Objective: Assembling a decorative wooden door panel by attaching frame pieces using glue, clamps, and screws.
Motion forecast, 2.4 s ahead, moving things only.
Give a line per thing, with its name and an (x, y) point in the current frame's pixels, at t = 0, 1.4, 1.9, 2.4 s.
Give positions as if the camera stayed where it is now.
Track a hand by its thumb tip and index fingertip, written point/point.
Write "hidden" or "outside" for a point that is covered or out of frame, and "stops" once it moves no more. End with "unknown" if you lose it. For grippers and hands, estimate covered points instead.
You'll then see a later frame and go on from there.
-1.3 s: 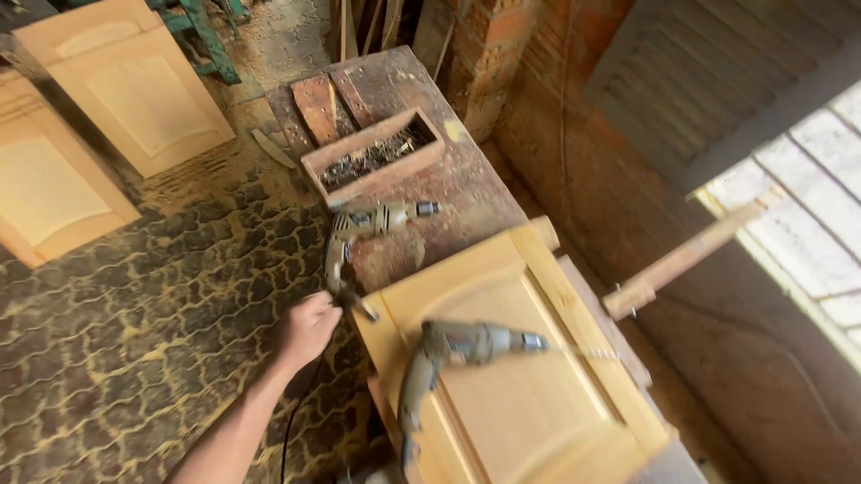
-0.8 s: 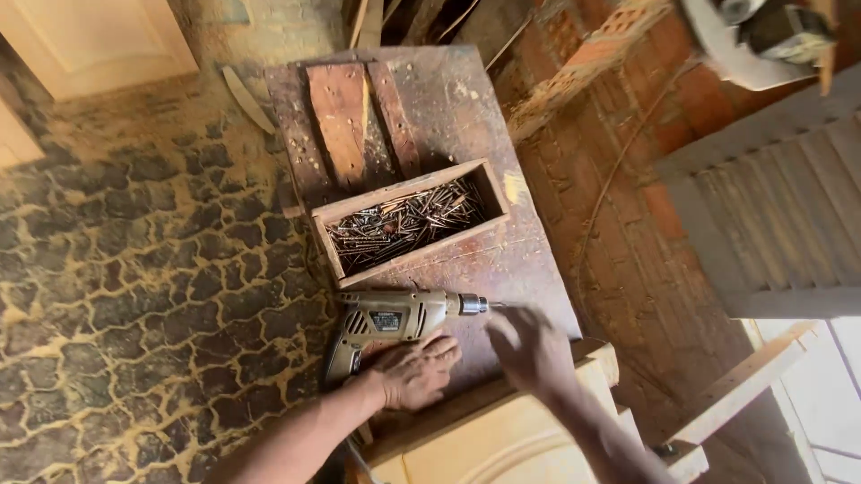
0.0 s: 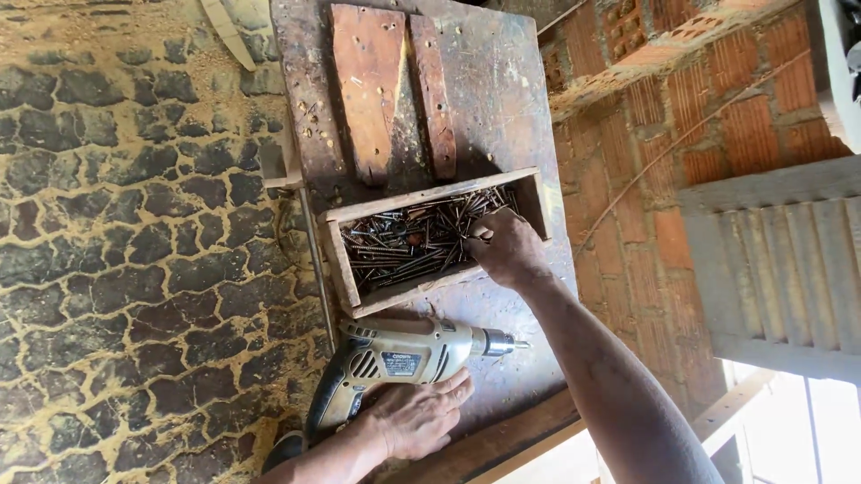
right hand: (469, 244)/(475, 234) (413, 231)/(443, 248) (455, 252)/(455, 252) (408, 244)/(411, 231)

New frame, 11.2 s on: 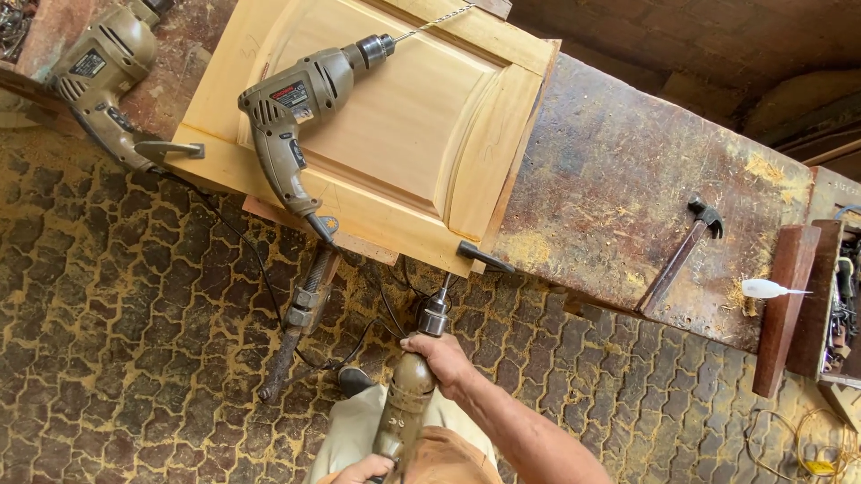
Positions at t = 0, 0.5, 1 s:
tan electric drill with short driver bit: (409, 390) (407, 394) (431, 356)
right hand: (406, 342)/(408, 345) (405, 347)/(403, 350) (437, 332)/(434, 324)

